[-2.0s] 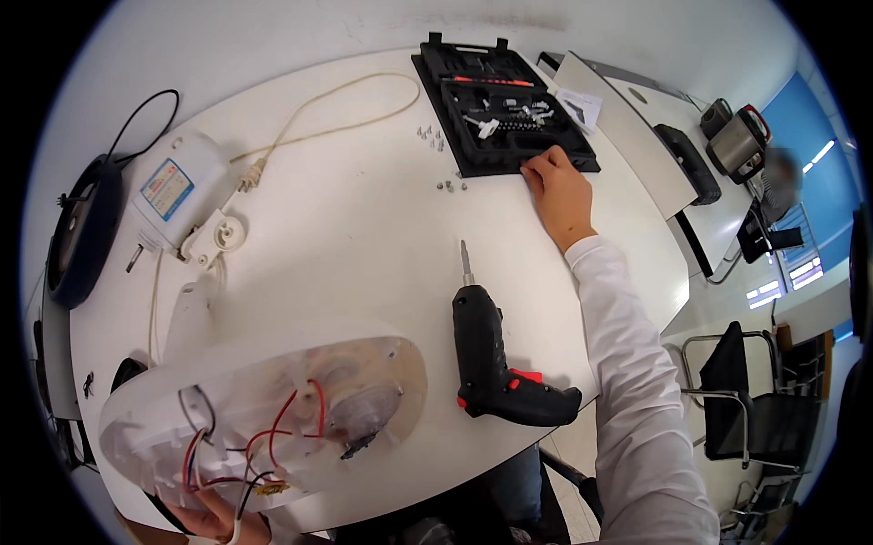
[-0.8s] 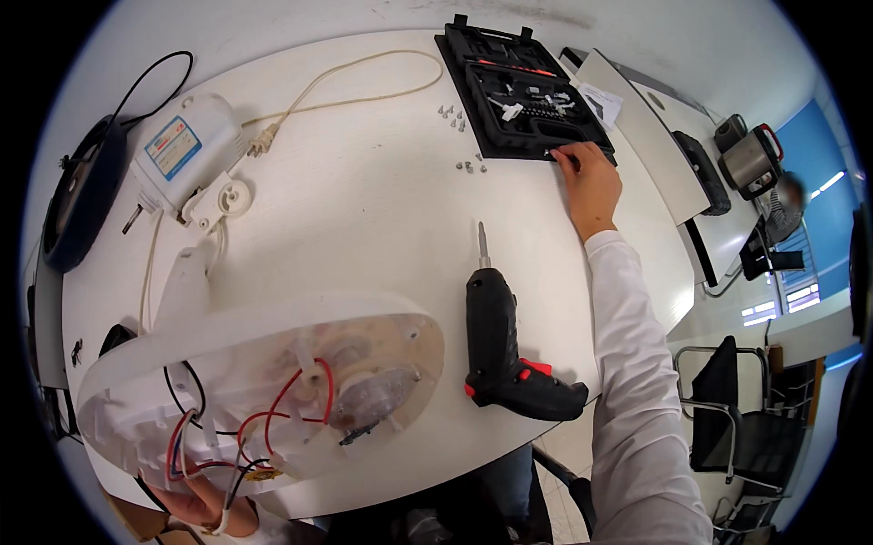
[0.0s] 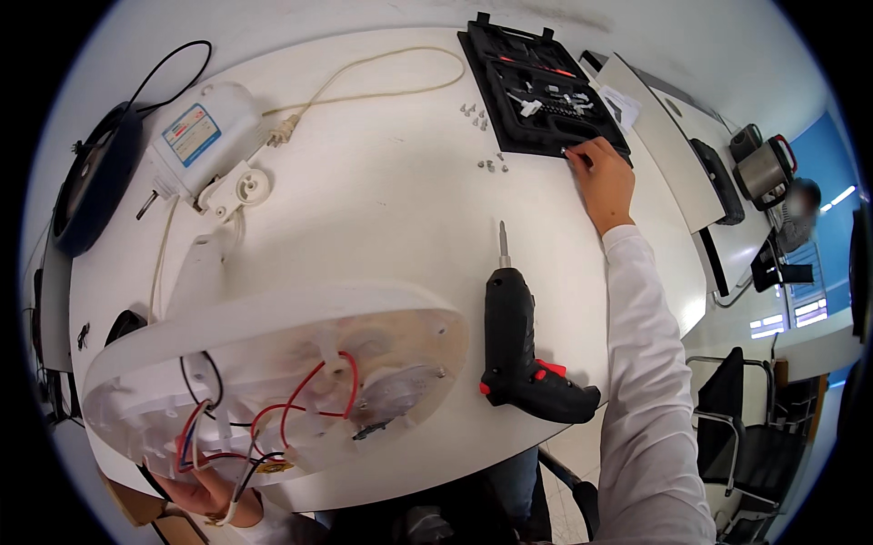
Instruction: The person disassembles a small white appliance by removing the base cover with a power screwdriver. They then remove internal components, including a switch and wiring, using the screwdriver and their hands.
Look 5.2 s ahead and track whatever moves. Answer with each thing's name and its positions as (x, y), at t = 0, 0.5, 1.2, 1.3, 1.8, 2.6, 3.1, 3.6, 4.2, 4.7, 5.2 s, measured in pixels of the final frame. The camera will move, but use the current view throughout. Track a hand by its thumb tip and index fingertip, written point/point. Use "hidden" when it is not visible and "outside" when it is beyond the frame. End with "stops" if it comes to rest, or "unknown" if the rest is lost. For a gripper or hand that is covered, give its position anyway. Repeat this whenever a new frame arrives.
white plastic fan base with wiring: (277, 390) (293, 368) (285, 355) (280, 355) (289, 324) (289, 358) (288, 340) (273, 342) stops
black and red power screwdriver: (511, 346) (511, 346) (534, 327) (557, 333) (546, 487) (428, 522) (518, 491) (503, 482) stops
small gray switch bracket: (371, 429) (395, 398) (389, 406) (387, 404) (397, 372) (402, 418) (401, 375) (385, 375) stops
round brown switch with black center: hidden (382, 387) (377, 396) (373, 395) (386, 362) (389, 408) (390, 365) (374, 366) stops
left hand: (176, 439)/(138, 428) (193, 421)/(163, 408) (202, 406)/(174, 381) (204, 411)/(172, 384) (181, 407)/(177, 363) (256, 434)/(192, 383) (210, 423)/(191, 389) (194, 431)/(194, 405) (190, 433)/(196, 409) (194, 435)/(193, 406) (192, 434)/(196, 413)
right hand: (570, 151)/(576, 154) (623, 203)/(621, 185) (553, 374)/(565, 320) (562, 379)/(585, 331) (525, 535)/(541, 485) outside/(455, 521) (491, 541)/(525, 493) (489, 535)/(518, 484) stops

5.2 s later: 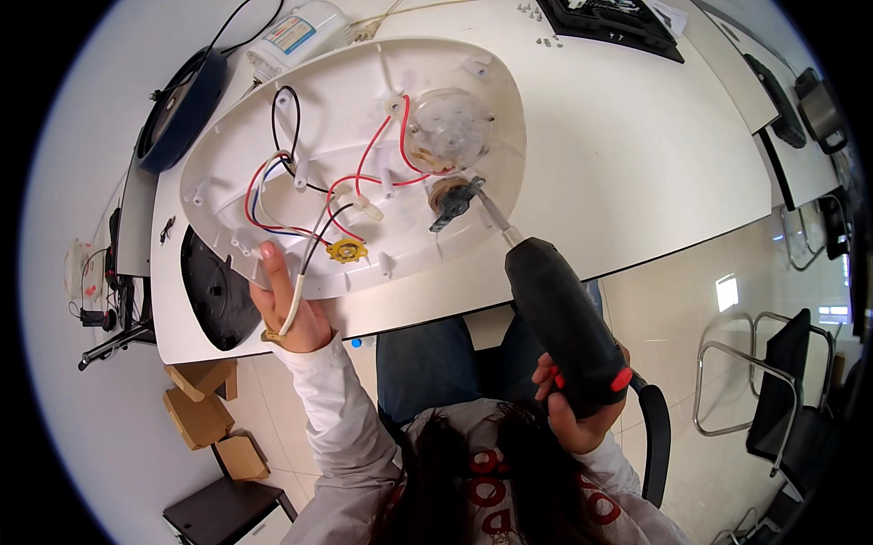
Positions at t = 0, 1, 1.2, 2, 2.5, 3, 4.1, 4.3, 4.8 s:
black and red power screwdriver: (565, 320) (574, 315) (576, 313) (578, 313) (579, 320) (544, 339) stops
small gray switch bracket: (457, 202) (461, 200) (462, 199) (466, 197) (468, 198) stops
round brown switch with black center: (446, 192) (451, 190) (452, 189) (456, 187) (457, 187) (460, 185) stops
right hand: (547, 396)/(584, 326) (549, 399)/(587, 323) (561, 398)/(576, 334) (553, 398)/(592, 324) (552, 405)/(591, 331) (533, 413)/(565, 341) stops

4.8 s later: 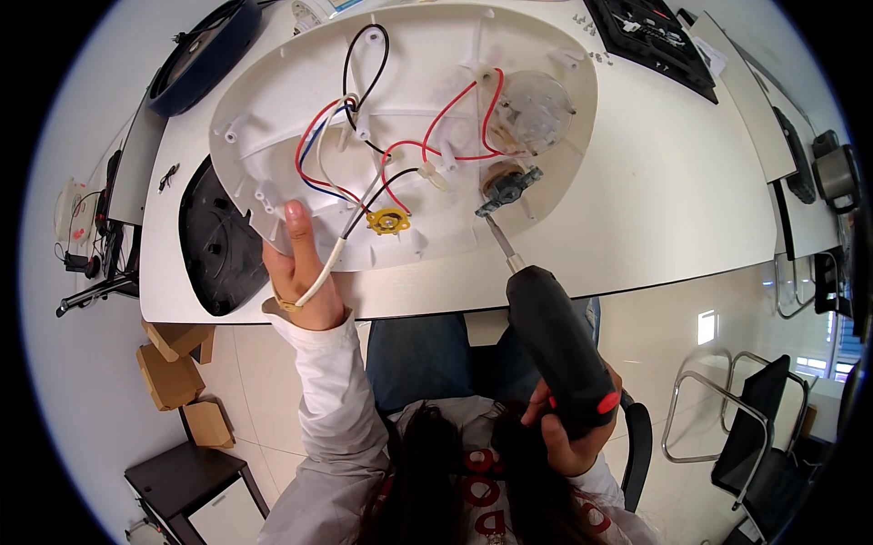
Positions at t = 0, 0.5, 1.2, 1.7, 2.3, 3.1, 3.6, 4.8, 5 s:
black and red power screwdriver: (562, 345) (564, 345) (556, 345) (624, 350) (626, 208) (626, 200) stops
small silver screw: hidden hidden hidden hidden (535, 175) (538, 173) (537, 173) (701, 130) (697, 107)
left hand: (288, 205)/(290, 190) (293, 206)/(292, 187) (290, 208)/(292, 185) (292, 206)/(292, 186) (296, 205)/(296, 185) (301, 212)/(298, 193) (453, 325)/(446, 301) (475, 224)/(479, 214) (481, 226)/(486, 217)
right hand: (536, 418)/(579, 352) (536, 420)/(577, 355) (535, 417)/(576, 349) (574, 418)/(634, 357) (620, 258)/(651, 201) (531, 193)/(550, 186) (536, 187)/(548, 179) (707, 137)/(714, 133) (697, 107)/(699, 106)

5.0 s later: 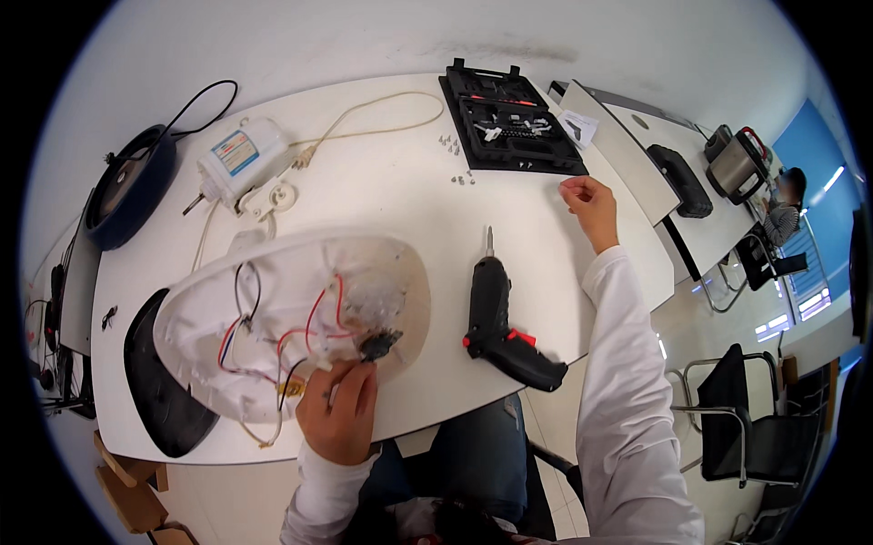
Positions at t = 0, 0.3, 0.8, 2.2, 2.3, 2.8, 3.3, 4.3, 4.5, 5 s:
white plastic fan base with wiring: (293, 326) (287, 347) (291, 355) (290, 322) (291, 321) (287, 328) (288, 340) (298, 329) (294, 323) (283, 330)
small gray switch bracket: (381, 343) (372, 366) (377, 379) (374, 336) (376, 334) (386, 349) (382, 362) (405, 356) (405, 357) (492, 271)
small silver screw: (562, 187) (536, 170) (529, 169) stops
left hand: (366, 374)/(365, 371) (354, 388)/(358, 382) (354, 396)/(357, 390) (362, 375)/(338, 349) (363, 375)/(341, 349) (356, 374)/(354, 364) (352, 380)/(354, 369) (367, 381)/(368, 370) (367, 379)/(368, 368) (358, 387)/(357, 373)
right hand: (561, 189)/(563, 187) (541, 168)/(542, 166) (535, 170)/(536, 170) (384, 372)/(363, 361) (386, 371)/(365, 360) (472, 299)/(463, 288) (544, 170)/(546, 167) (555, 212)/(555, 193) (452, 362)/(439, 336) (520, 275)/(514, 265)

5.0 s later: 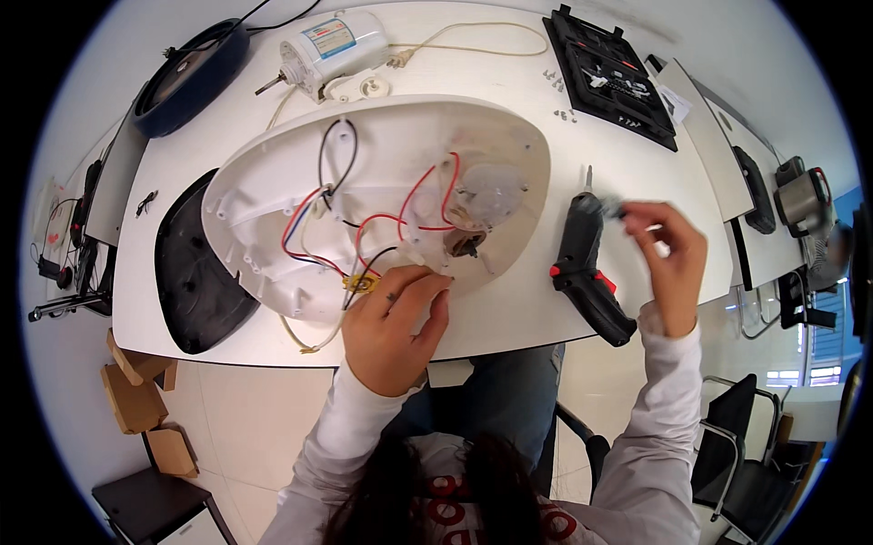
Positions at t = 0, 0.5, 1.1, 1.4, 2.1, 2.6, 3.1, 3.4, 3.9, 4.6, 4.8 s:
small gray switch bracket: (600, 208) (637, 158) (632, 150) (636, 158) (637, 159) (627, 155) stops
left hand: (436, 294)/(443, 276) (449, 293)/(451, 280) (448, 301)/(453, 291) (540, 324)/(546, 315) (532, 336)/(540, 323) (500, 346)/(522, 324) (510, 338)/(528, 322) (511, 340)/(530, 325) (468, 263)/(469, 234) (465, 250)/(468, 236) (461, 254)/(463, 239)
right hand: (627, 221)/(624, 208) (650, 169)/(652, 171) (639, 163)/(642, 158) (651, 167)/(658, 152) (655, 176)/(654, 173) (638, 158)/(636, 152) (680, 178)/(674, 163) (594, 342)/(617, 269) (569, 308)/(603, 252) (565, 310)/(609, 254) (549, 308)/(575, 264)

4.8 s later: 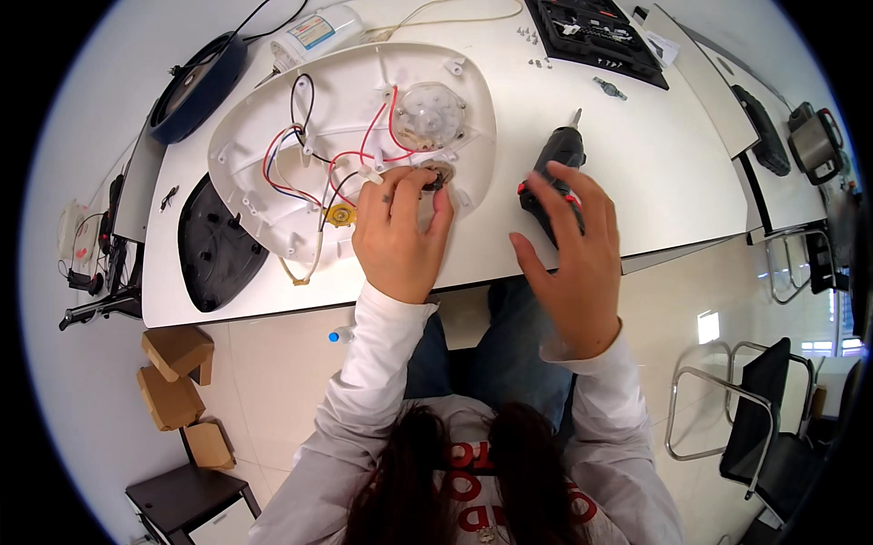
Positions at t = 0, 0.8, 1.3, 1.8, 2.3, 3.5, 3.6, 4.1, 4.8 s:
black and red power screwdriver: (555, 178) (562, 204) stops
left hand: (434, 193)/(428, 175) (427, 216)/(407, 184) (428, 201)/(412, 182) (421, 200)/(412, 187) (417, 195)/(411, 186) (427, 198)/(413, 190) (430, 199)/(416, 191) (432, 200)/(417, 192) (424, 207)/(414, 196)
right hand: (527, 236)/(540, 183) (462, 191)/(467, 178) (456, 199)/(468, 175) (451, 199)/(459, 179) (451, 197)/(452, 176) (459, 198)/(463, 191) (458, 198)/(464, 192) (461, 205)/(469, 176) (465, 201)/(470, 177)

